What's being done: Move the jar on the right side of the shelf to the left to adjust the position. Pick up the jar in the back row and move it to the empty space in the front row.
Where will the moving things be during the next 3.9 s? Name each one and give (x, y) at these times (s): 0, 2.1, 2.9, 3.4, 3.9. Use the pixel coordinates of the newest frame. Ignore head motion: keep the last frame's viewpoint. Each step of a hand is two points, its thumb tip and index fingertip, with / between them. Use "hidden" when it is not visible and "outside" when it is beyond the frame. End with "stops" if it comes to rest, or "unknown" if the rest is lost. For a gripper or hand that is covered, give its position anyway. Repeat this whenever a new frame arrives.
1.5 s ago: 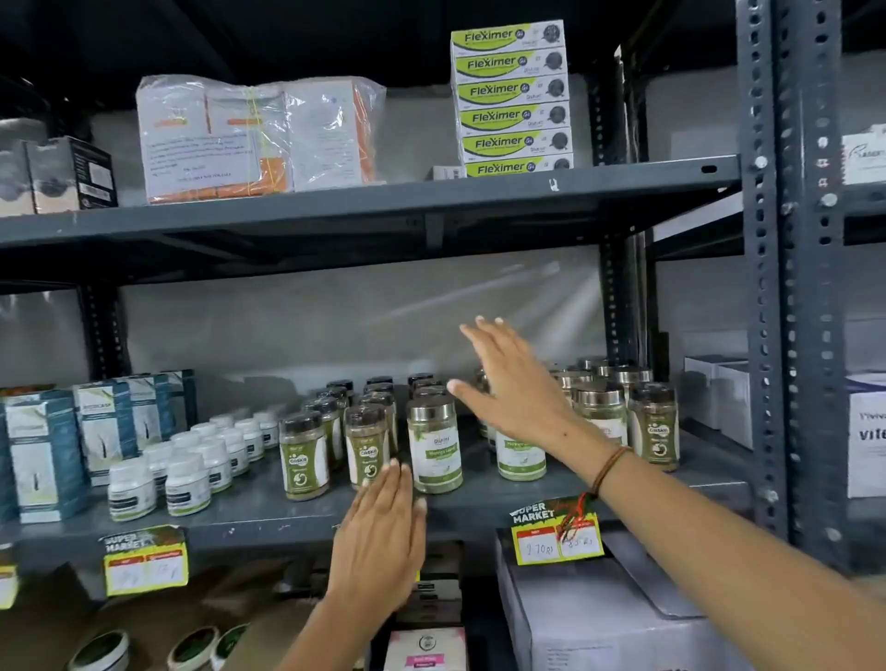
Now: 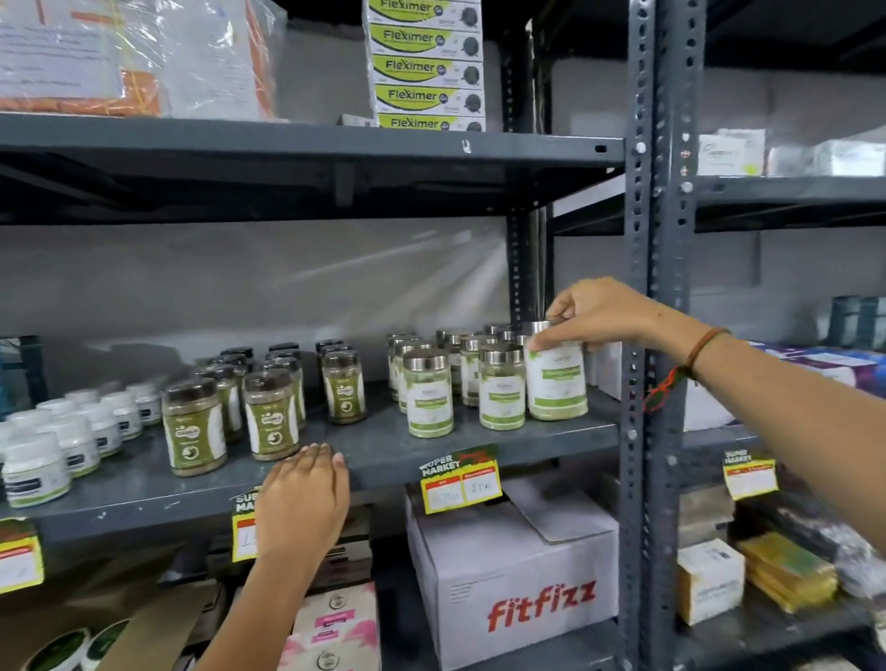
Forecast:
silver-lidded jar with white and green label: (556, 371) (583, 376) stops
dark-lidded jar with olive green label: hidden (531, 327) (354, 386) (344, 404) (345, 404)
right hand: (524, 346)/(565, 333) (524, 338)/(522, 301) (345, 382)/(342, 343) (328, 396)/(329, 357) (372, 334)/(380, 306)

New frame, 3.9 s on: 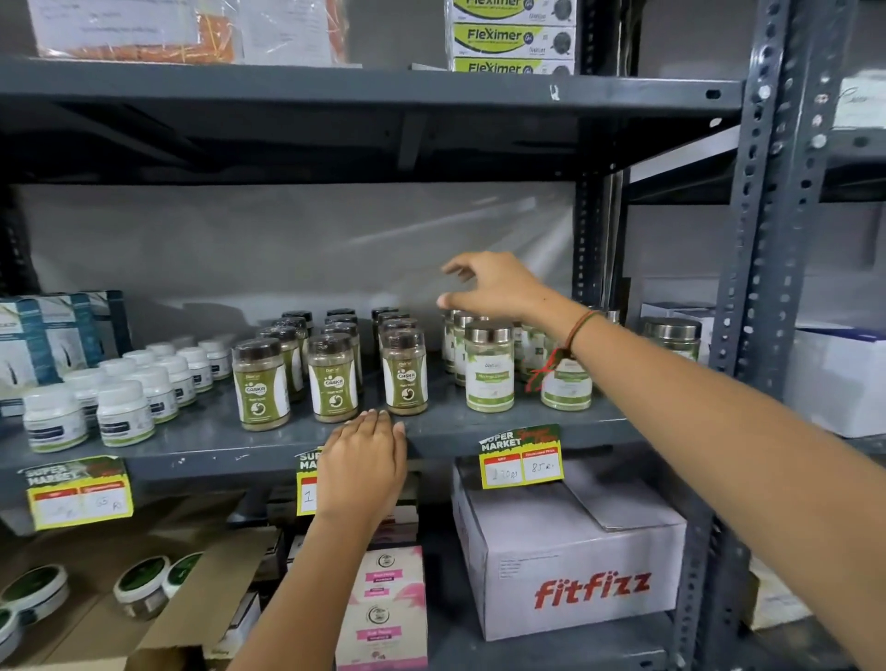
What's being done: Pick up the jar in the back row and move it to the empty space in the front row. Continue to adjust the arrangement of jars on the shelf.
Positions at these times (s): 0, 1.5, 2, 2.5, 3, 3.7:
silver-lidded jar with white and green label: (669, 354) (643, 362) stops
right hand: (437, 301)/(445, 272) (618, 343)/(623, 315) (579, 313)/(595, 296) (554, 346)/(564, 318) (417, 332)/(422, 296) (386, 361)/(393, 324)

